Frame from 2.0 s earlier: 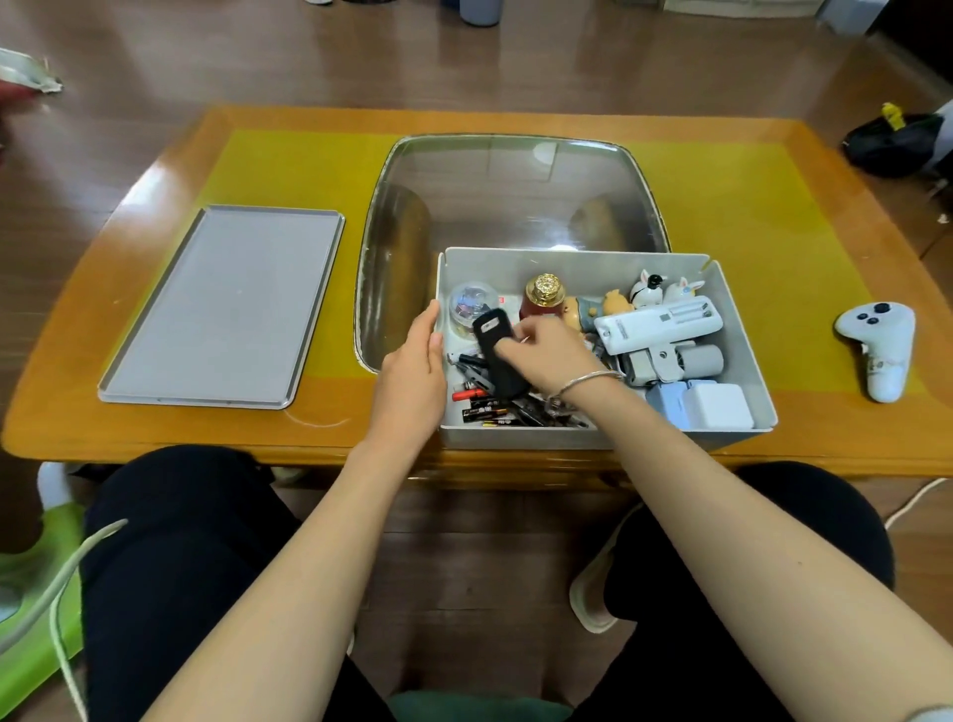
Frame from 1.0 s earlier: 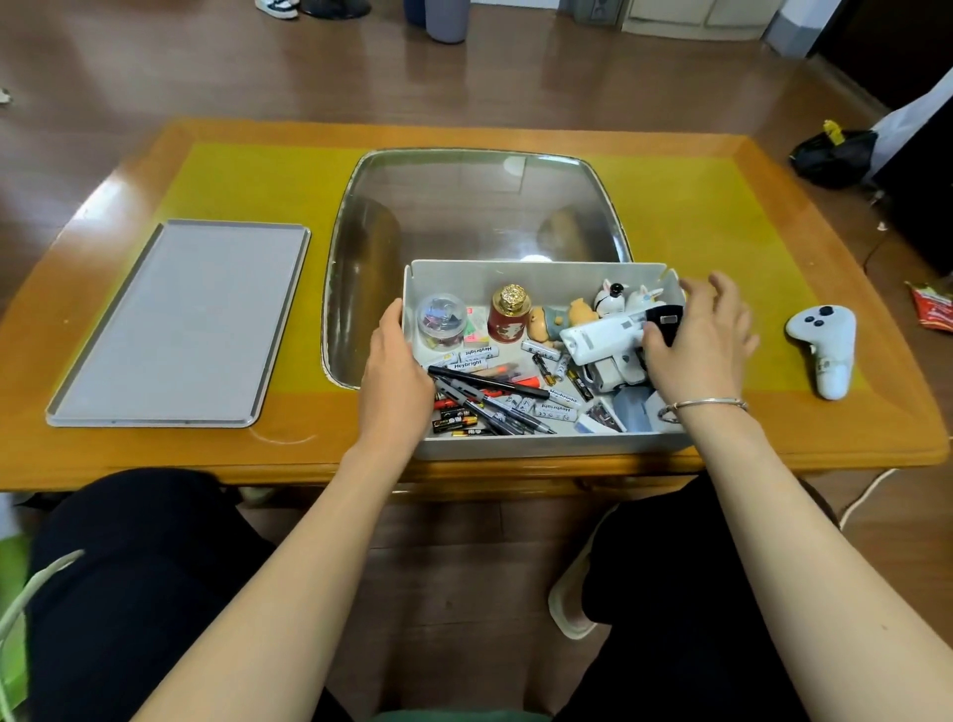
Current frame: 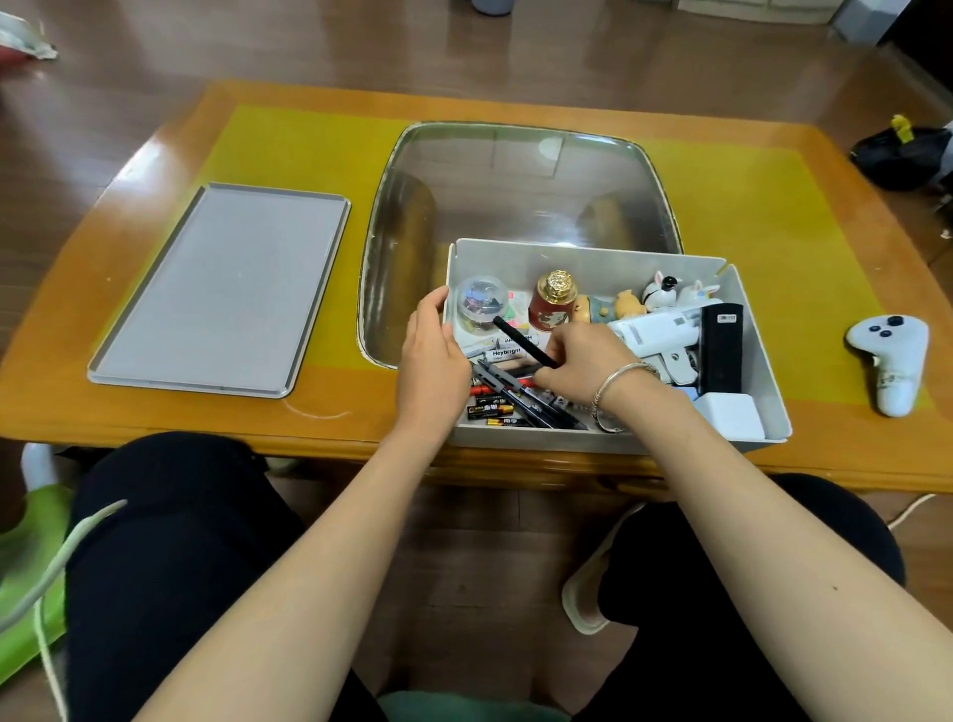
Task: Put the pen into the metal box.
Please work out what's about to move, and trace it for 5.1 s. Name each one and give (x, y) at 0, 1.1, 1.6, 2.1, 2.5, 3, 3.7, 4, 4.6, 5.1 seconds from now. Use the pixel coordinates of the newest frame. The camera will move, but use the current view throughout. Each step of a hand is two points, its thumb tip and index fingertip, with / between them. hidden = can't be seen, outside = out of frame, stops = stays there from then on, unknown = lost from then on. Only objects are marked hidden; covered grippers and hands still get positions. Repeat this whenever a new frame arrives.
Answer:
bunch of black pens: (527, 345) (518, 366) (524, 352) (615, 285) (669, 274) (655, 294) stops
blue and white nail clipper: (642, 418) (642, 418) (642, 418) (642, 418) (642, 418) (642, 418) (630, 419) (633, 387) (703, 281) (710, 281)
right hand: (538, 371)/(552, 367) (511, 399)/(535, 392) (514, 373)/(541, 376) (591, 315)/(597, 305) (679, 281)/(669, 263) (627, 363)/(639, 345) (631, 402)/(635, 387) (616, 403)/(660, 404) (701, 284)/(728, 277) (617, 304)/(608, 301)

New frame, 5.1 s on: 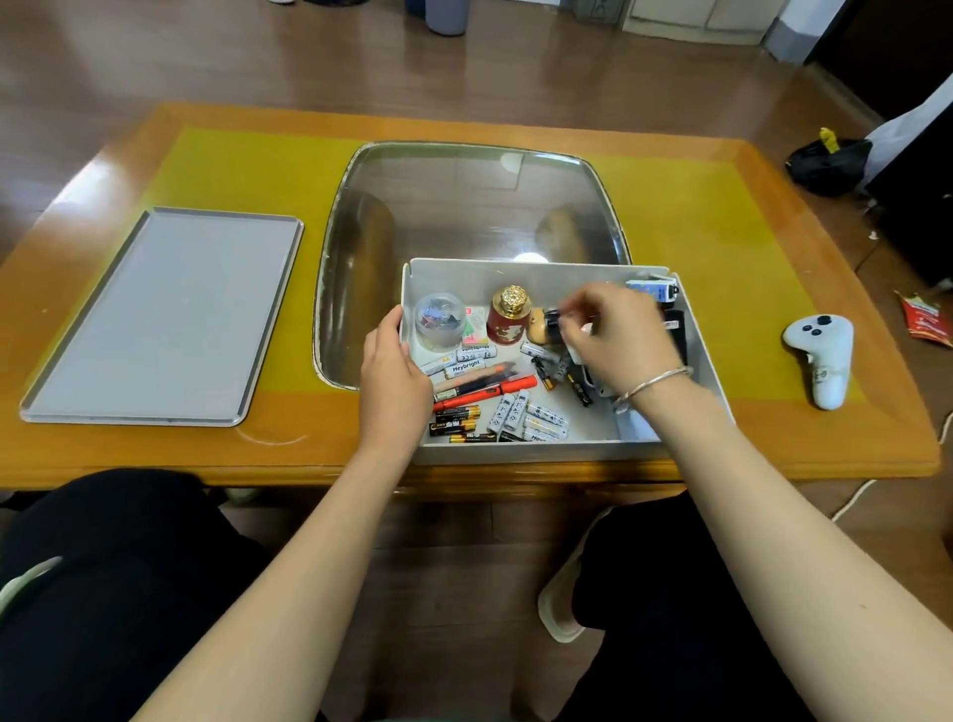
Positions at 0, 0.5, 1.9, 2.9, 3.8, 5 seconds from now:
tan pencil and dark pen bunch: (474, 378) (461, 382) (593, 295) (585, 298) stops
red pen: (485, 393) (485, 393) (485, 393) (467, 383) (599, 270) (582, 290)
pile of loose batteries: (506, 418) (506, 418) (506, 418) (506, 418) (506, 418) (484, 420)
right hand: (565, 317)/(557, 314) (498, 388)/(487, 366) (608, 296)/(616, 282) (485, 382)/(483, 379) (629, 280)/(614, 274) (493, 435)/(470, 398)

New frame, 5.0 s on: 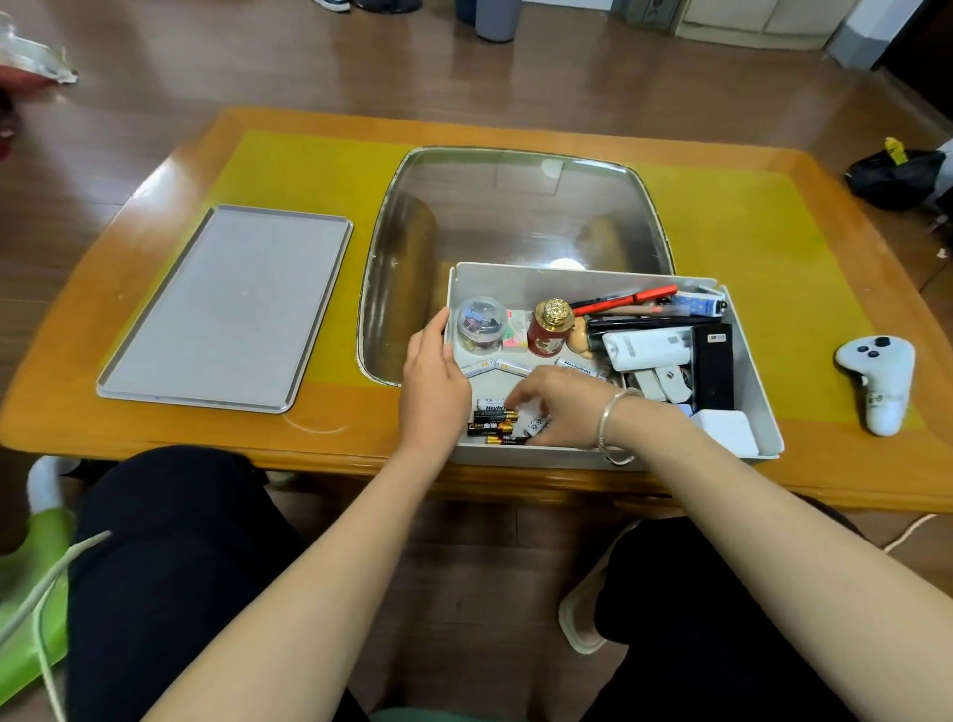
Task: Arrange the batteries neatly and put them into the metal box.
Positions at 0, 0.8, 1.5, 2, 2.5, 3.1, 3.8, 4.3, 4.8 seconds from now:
pile of loose batteries: (521, 423) (545, 403) (572, 381) stops
black and gold battery: hidden (529, 403) (475, 427) (455, 427) stops
white battery: hidden (474, 367) (474, 367) (474, 367) (474, 367) (474, 367) (512, 392) (463, 395) (458, 391)
left hand: (443, 342)/(441, 305) (443, 340)/(443, 306) (452, 347)/(447, 308) (451, 347)/(448, 309) (446, 345)/(442, 318) (449, 345)/(444, 321) stops
right hand: (527, 438)/(506, 401) (519, 414)/(533, 385) (469, 400)/(475, 403) (474, 429)/(453, 406) (474, 415)/(467, 393) (495, 418)/(516, 412) (505, 397)/(501, 391) (470, 395)/(470, 370) (463, 403)/(461, 373)

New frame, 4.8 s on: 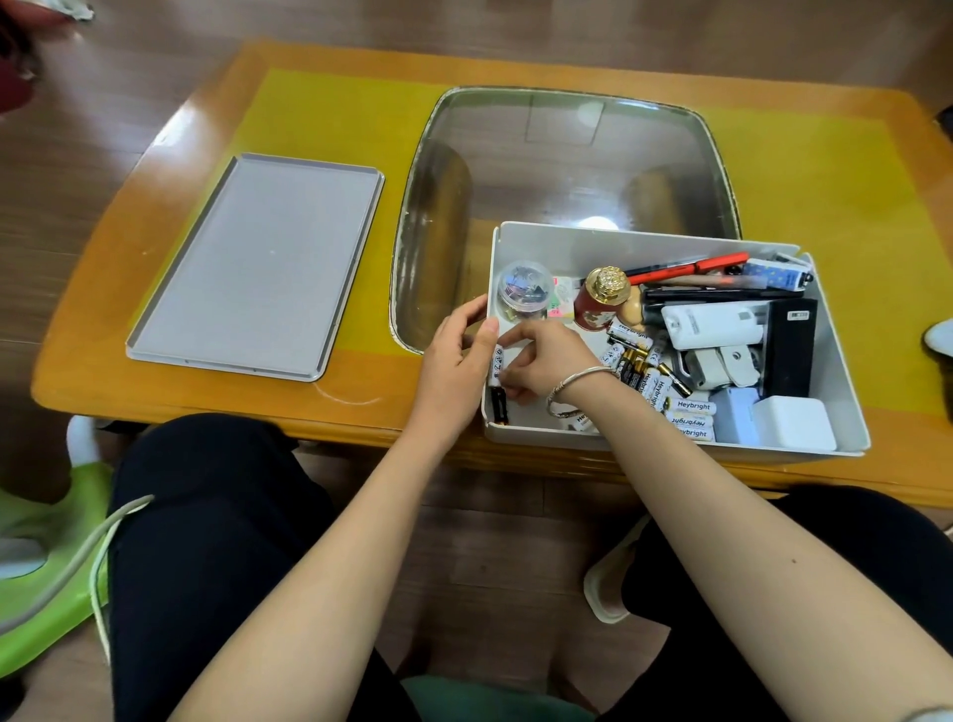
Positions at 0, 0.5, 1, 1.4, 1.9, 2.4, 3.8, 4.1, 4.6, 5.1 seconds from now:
white battery: hidden hidden hidden (582, 423) (582, 423) (588, 417) (509, 363) stops
right hand: (503, 378)/(501, 346) (501, 410)/(503, 355) (501, 404)/(506, 348) (505, 412)/(509, 348) (513, 413)/(505, 341) (589, 417)/(576, 394) (509, 393)/(509, 339) (504, 387)/(508, 340) (517, 383)/(517, 336) (605, 422)/(596, 426)

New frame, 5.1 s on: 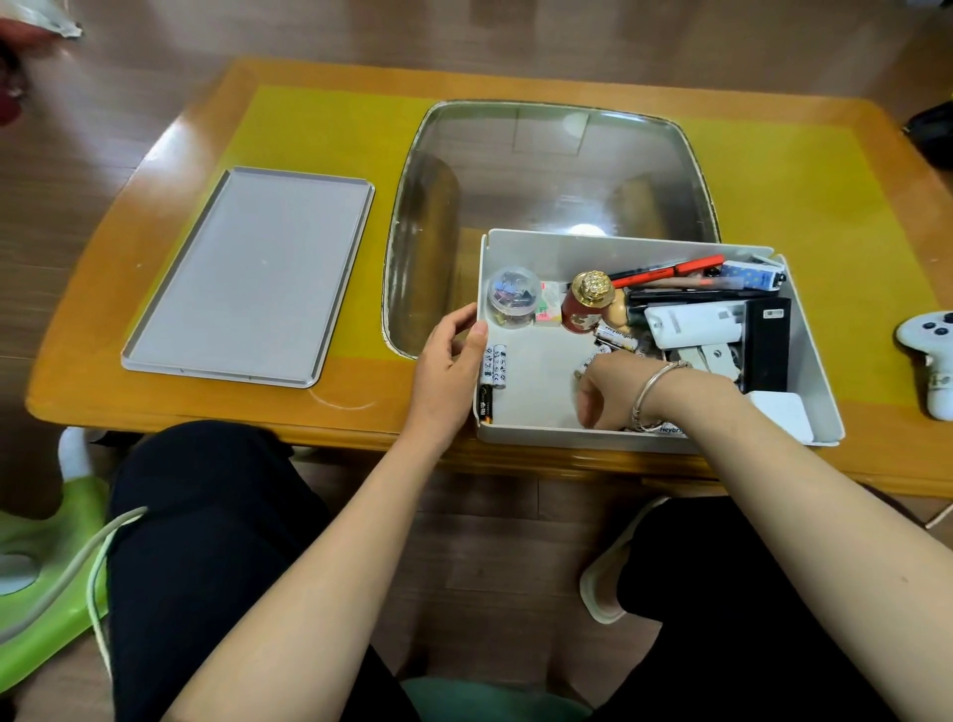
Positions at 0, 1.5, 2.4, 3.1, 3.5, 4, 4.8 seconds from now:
black and gold battery: hidden hidden (619, 425) (615, 423) (605, 412) (552, 375) (517, 403)
right hand: (594, 421)/(586, 424) (500, 418)/(507, 350) (527, 376)/(531, 328) (627, 423)/(630, 421) (604, 418)/(618, 417) (542, 366)/(546, 359) (522, 409)/(518, 389)

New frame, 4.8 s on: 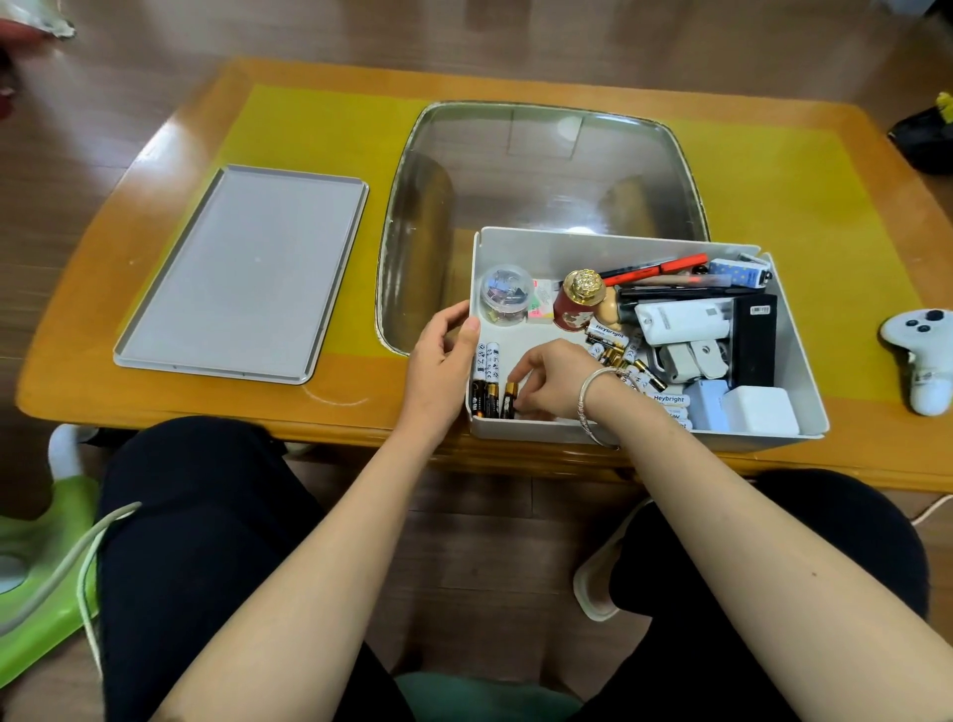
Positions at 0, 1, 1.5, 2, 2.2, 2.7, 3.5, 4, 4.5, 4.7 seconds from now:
black and gold battery: hidden hidden (600, 376) (568, 370) (556, 369) (532, 378) (523, 363) (520, 401) stops
right hand: (515, 405)/(510, 386) (528, 402)/(552, 370) (583, 395)/(588, 361) (572, 384)/(578, 383) (561, 379)/(554, 351) (520, 381)/(520, 363) (512, 358)/(516, 345) (518, 399)/(513, 385) (544, 386)/(516, 384) (568, 365)/(538, 365)

